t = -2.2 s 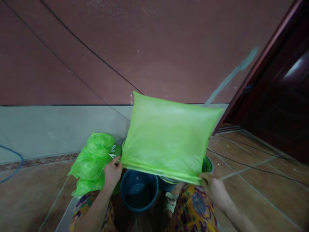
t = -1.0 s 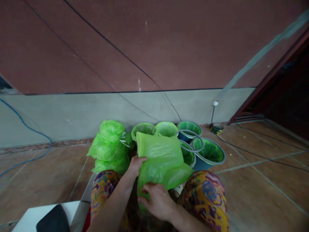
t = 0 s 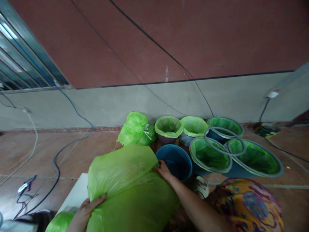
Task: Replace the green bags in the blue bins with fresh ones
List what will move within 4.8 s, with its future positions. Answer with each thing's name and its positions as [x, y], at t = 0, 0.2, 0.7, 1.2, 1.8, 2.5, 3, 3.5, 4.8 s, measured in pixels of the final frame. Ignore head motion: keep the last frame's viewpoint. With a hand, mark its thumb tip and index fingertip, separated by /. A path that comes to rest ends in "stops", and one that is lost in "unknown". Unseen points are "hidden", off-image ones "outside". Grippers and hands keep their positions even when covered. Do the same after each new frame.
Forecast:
green plastic bin bag: [130, 190] [133, 190] [153, 177] [170, 171] [184, 149] [188, 149] [183, 150] [192, 160] [170, 153]
left hand: [111, 200]/[106, 195] [111, 197]/[105, 193] [125, 162]/[125, 158] [144, 144]/[143, 139] [144, 138]/[143, 124] [136, 129]/[136, 130] unknown
right hand: [154, 169]/[157, 161] [156, 170]/[156, 164] [191, 143]/[186, 141] [207, 159]/[201, 159] [243, 148]/[235, 133] [255, 137]/[248, 141] [245, 134]/[240, 140] [243, 137]/[227, 146] [208, 164]/[207, 166]

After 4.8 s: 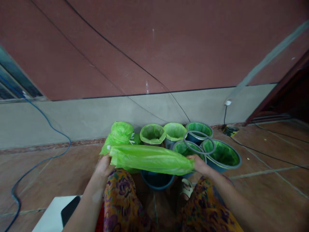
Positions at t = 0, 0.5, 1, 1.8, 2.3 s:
green plastic bin bag: [151, 160] [153, 168] [159, 169] stops
left hand: [118, 151]/[122, 151] [150, 162]/[150, 162] [158, 166]/[159, 164] [154, 159]/[155, 161] unknown
right hand: [184, 165]/[184, 167] [174, 169]/[168, 167] [163, 164]/[161, 157] [161, 159]/[160, 156] [172, 163]/[174, 166]

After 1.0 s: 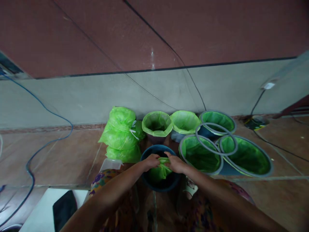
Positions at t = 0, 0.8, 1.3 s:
left hand: [160, 165]/[162, 163] [156, 157]/[157, 158] unknown
right hand: [166, 164]/[165, 155] [164, 157]/[163, 153] [178, 163]/[180, 167]

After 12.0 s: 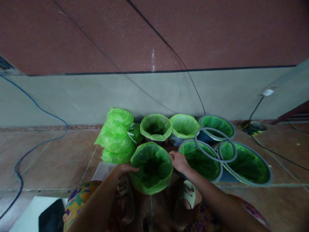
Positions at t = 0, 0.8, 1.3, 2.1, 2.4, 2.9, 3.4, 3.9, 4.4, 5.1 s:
green plastic bin bag: [151, 169] [153, 171] [153, 172] [153, 173] [153, 172] [155, 173] [153, 175] [152, 172] [152, 174] [151, 170]
left hand: [139, 172]/[139, 166] [147, 146]/[147, 148] [143, 156]/[142, 150] [145, 151]/[145, 149] [147, 152]/[145, 142] [149, 145]/[149, 148] [147, 152]/[148, 147] [150, 142]/[150, 146] [147, 151]/[147, 150] [147, 141]/[149, 141]
right hand: [171, 155]/[169, 156] [156, 146]/[156, 150] [159, 152]/[160, 148] [155, 149]/[155, 150] [170, 159]/[171, 161] [159, 146]/[158, 145] [162, 153]/[163, 153] [161, 144]/[161, 145] [156, 150]/[156, 150] [163, 150]/[166, 147]

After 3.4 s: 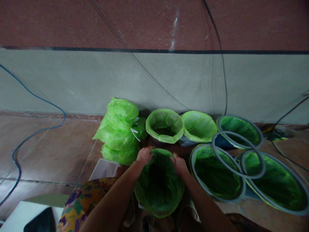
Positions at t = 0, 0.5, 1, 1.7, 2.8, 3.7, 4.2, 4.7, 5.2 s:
green plastic bin bag: [159, 182] [159, 181] [158, 182] [158, 179] [157, 177] [159, 179] [156, 175] stops
round blue bin: [159, 184] [159, 183] [158, 183] [158, 181] [157, 179] [159, 181] [156, 177] stops
left hand: [153, 155]/[154, 148] [157, 144]/[157, 147] [153, 153]/[153, 151] [155, 143]/[156, 143] [149, 152]/[148, 141] [147, 155]/[149, 152] [141, 144]/[140, 141] [145, 147]/[146, 151] [143, 158]/[142, 150]
right hand: [171, 157]/[172, 157] [172, 148]/[170, 148] [163, 153]/[164, 152] [174, 156]/[176, 152] [174, 163]/[175, 160] [165, 153]/[163, 151] [175, 157]/[178, 153] [162, 147]/[160, 147] [164, 154]/[164, 149]

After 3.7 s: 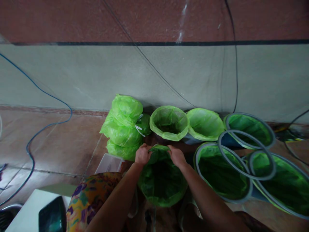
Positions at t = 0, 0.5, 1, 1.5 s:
left hand: [151, 152]/[153, 149] [145, 141]/[144, 138] [149, 144]/[150, 148] [147, 155]/[146, 147]
right hand: [168, 151]/[167, 148] [178, 155]/[182, 151] [165, 145]/[164, 144] [168, 151]/[168, 146]

